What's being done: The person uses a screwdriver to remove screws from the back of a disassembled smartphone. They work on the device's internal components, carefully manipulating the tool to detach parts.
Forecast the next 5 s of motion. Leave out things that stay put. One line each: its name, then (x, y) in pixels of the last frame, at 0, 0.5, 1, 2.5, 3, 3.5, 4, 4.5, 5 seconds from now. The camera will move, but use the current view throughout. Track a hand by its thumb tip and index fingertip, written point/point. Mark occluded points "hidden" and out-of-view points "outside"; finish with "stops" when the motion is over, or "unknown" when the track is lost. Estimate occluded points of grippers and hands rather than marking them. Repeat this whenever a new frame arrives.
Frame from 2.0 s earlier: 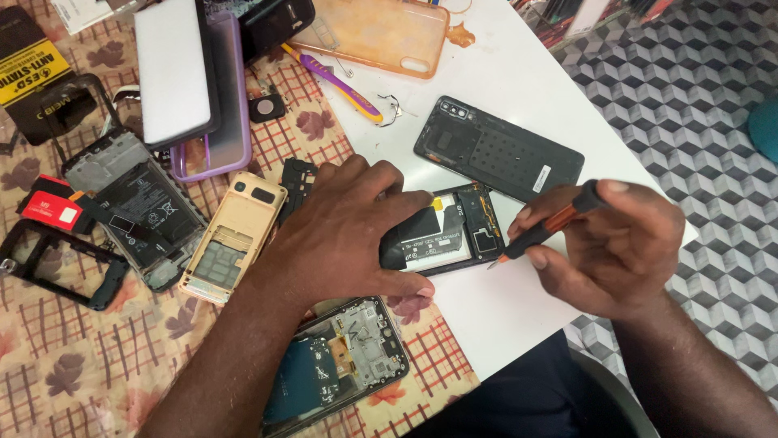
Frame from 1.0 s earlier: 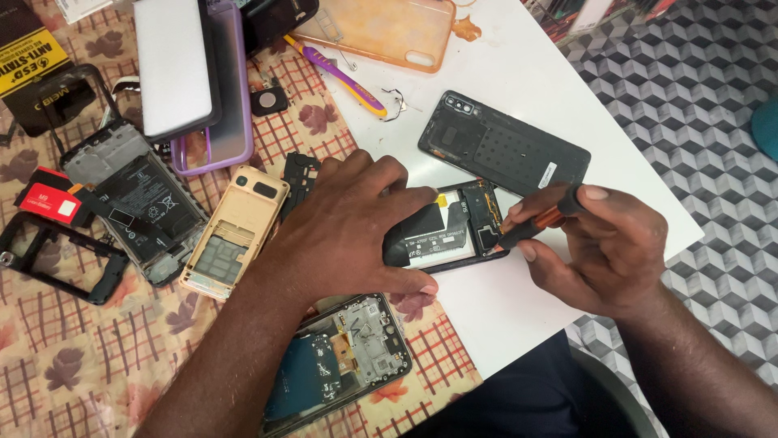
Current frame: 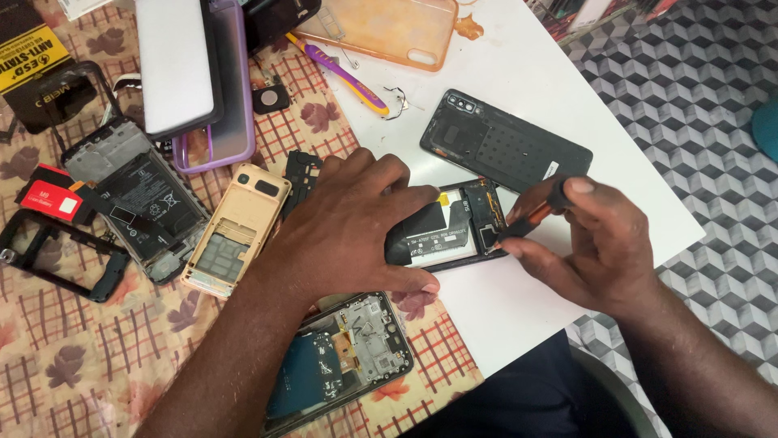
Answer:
right hand: (509, 254)/(561, 182) (512, 255)/(564, 187) (518, 249)/(569, 187) (510, 246)/(561, 170) (510, 251)/(560, 172) (522, 237)/(570, 168) (524, 239)/(585, 173) (520, 241)/(579, 178) (521, 248)/(571, 187)

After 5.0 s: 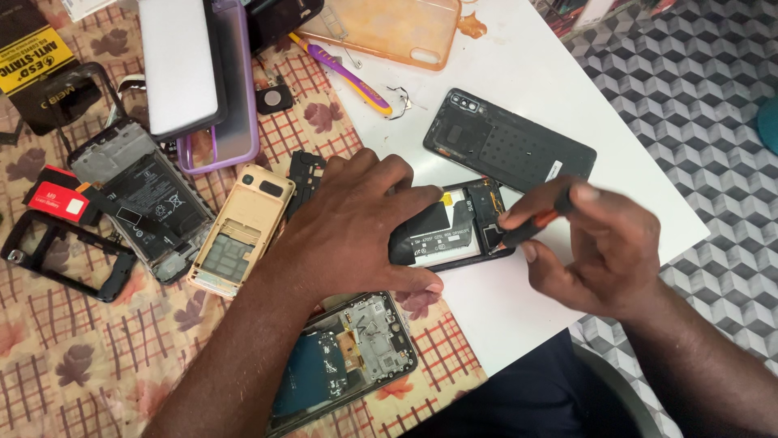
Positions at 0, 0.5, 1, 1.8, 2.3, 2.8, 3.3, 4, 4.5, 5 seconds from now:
right hand: (521, 247)/(572, 187) (510, 261)/(563, 199) (528, 249)/(578, 197) (521, 251)/(576, 195) (513, 261)/(567, 194) (516, 251)/(565, 190) (510, 255)/(566, 180) (511, 251)/(559, 172) (514, 250)/(570, 184) (506, 254)/(567, 180)

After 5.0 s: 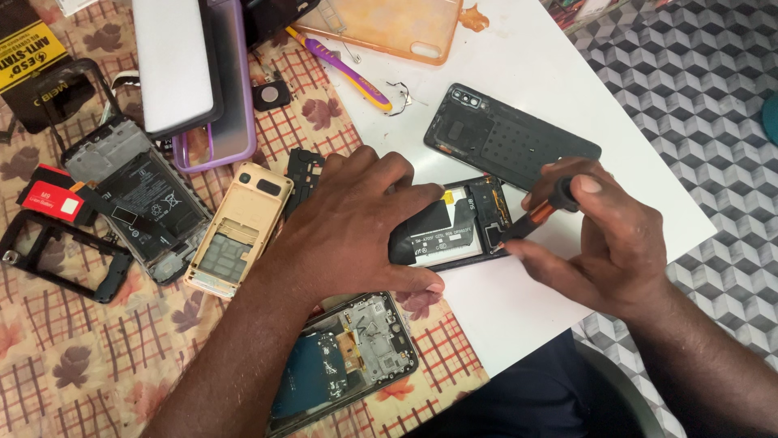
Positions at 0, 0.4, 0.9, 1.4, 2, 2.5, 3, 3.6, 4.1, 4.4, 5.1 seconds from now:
black and orange screwdriver: (539, 215) (539, 215) (540, 212) (543, 215) (660, 143) (630, 83) (668, 94) (729, 102) (676, 141) (623, 140) (616, 142)
opened black smartphone with exposed battery: (434, 226) (434, 227) (434, 227) (434, 228) (475, 120) (486, 116) (490, 120) (489, 120) (484, 120) (480, 114) (482, 113)
left hand: (431, 306)/(432, 195) (429, 305)/(434, 195) (432, 304)/(434, 194) (432, 298)/(417, 186) (424, 127)/(442, 85) (464, 137)/(499, 92) (465, 130)/(491, 93) (460, 130)/(485, 94) (469, 170)/(500, 49) (467, 164)/(484, 47) (471, 170)/(486, 44)
right hand: (508, 254)/(571, 179) (518, 242)/(571, 174) (513, 249)/(571, 175) (514, 250)/(576, 180) (604, 167)/(773, 95) (589, 104)/(639, 66) (612, 105)/(636, 84) (664, 100)/(720, 78) (618, 136)/outside (571, 153)/(688, 101) (564, 150)/(670, 103)

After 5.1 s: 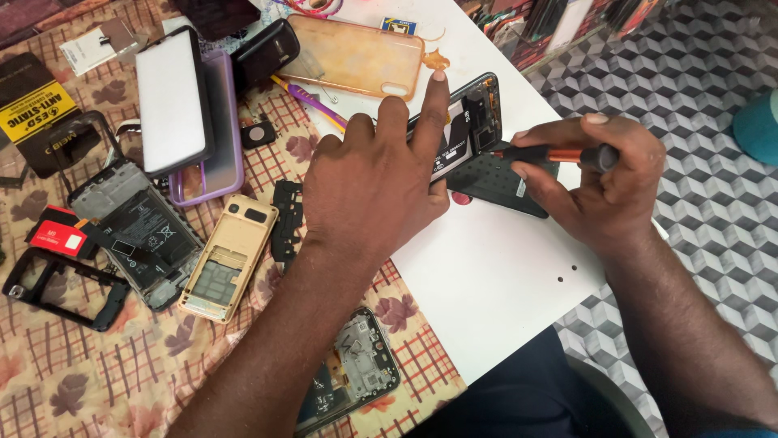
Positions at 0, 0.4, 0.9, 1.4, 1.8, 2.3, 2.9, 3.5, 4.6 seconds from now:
black and orange screwdriver: (552, 155) (597, 138) (585, 138) (588, 131) (577, 132) (572, 133) (586, 138) (571, 148) (568, 144)
opened black smartphone with exposed battery: (438, 136) (437, 136) (437, 137) (438, 136) (439, 135) (457, 133) (441, 138) (443, 136) (451, 140)
left hand: (436, 187)/(432, 78) (432, 183)/(433, 77) (441, 193)/(433, 76) (414, 171)/(436, 74) (405, 157)/(435, 77) (413, 153)/(453, 79) (408, 159)/(442, 85) (406, 150)/(445, 83) (419, 155)/(468, 102)
right hand: (514, 165)/(583, 118) (551, 142)/(644, 115) (543, 141)/(628, 118) (561, 136)/(637, 106) (556, 136)/(612, 118) (555, 133)/(603, 112) (566, 137)/(602, 131) (549, 148)/(583, 138) (547, 139)/(578, 134)

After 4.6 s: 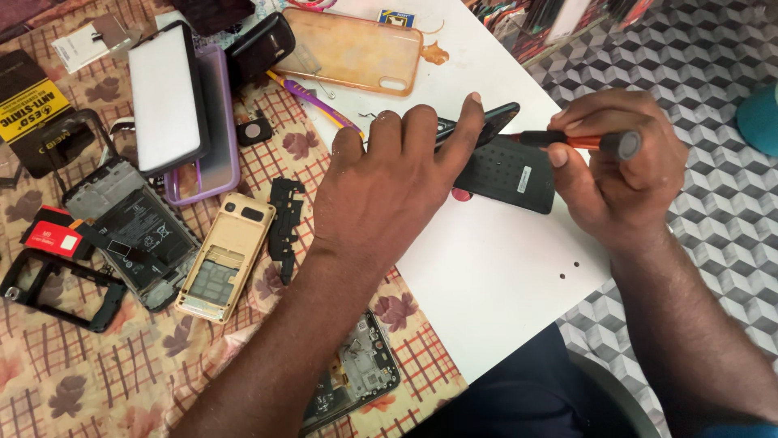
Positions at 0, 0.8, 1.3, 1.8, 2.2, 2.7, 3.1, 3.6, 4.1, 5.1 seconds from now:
black and orange screwdriver: (570, 141) (569, 135) (565, 124) (567, 133) (557, 140) (570, 128) (534, 137) (511, 158) (499, 159) (505, 169)
opened black smartphone with exposed battery: (450, 137) (448, 135) (449, 135) (445, 135) (447, 139) (446, 139) (453, 137) (459, 135) (458, 138) (434, 143)
left hand: (417, 153)/(467, 98) (418, 151)/(463, 94) (432, 160)/(464, 94) (413, 152)/(457, 94) (424, 153)/(463, 100) (411, 147)/(451, 85) (417, 155)/(457, 87) (433, 148)/(460, 89) (433, 151)/(456, 92) (402, 152)/(434, 88)
right hand: (548, 136)/(580, 130) (545, 141)/(579, 127) (547, 128)/(573, 121) (542, 141)/(579, 125) (531, 144)/(560, 136) (543, 136)/(557, 122) (509, 138)/(520, 133) (510, 132)/(521, 129) (503, 142)/(523, 135) (501, 156)/(528, 145)

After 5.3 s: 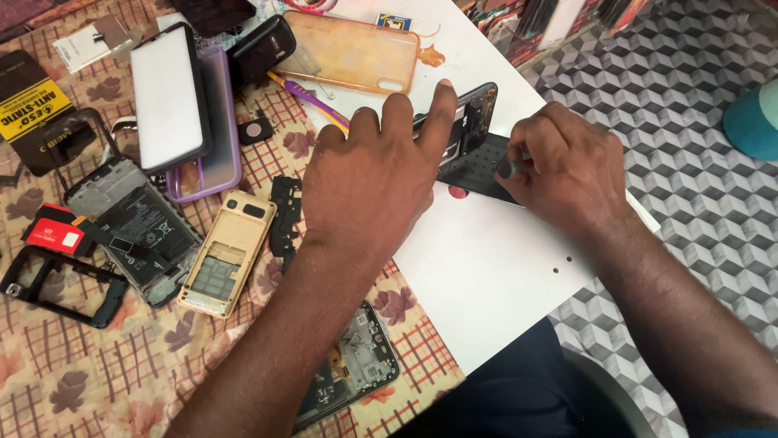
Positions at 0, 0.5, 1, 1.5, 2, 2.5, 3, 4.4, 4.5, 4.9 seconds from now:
black and orange screwdriver: (507, 167) (534, 155) (536, 156) (517, 157) (585, 110) (575, 122) (566, 155) (577, 142) stops
opened black smartphone with exposed battery: (436, 136) (460, 133) (467, 131) (470, 132) (442, 138) (435, 145) (437, 133) (434, 140) stops
left hand: (397, 154)/(434, 87) (422, 145)/(460, 83) (432, 142)/(468, 84) (439, 144)/(469, 91) (439, 194)/(433, 85) (434, 187)/(425, 90) (405, 140)/(430, 74) (440, 197)/(413, 84) stops
right hand: (505, 160)/(522, 148) (509, 137)/(523, 135) (514, 132)/(527, 133) (514, 127)/(530, 132) (553, 122)/(558, 90) (562, 139)/(586, 105) (548, 158)/(598, 142) (556, 146)/(619, 122) stops

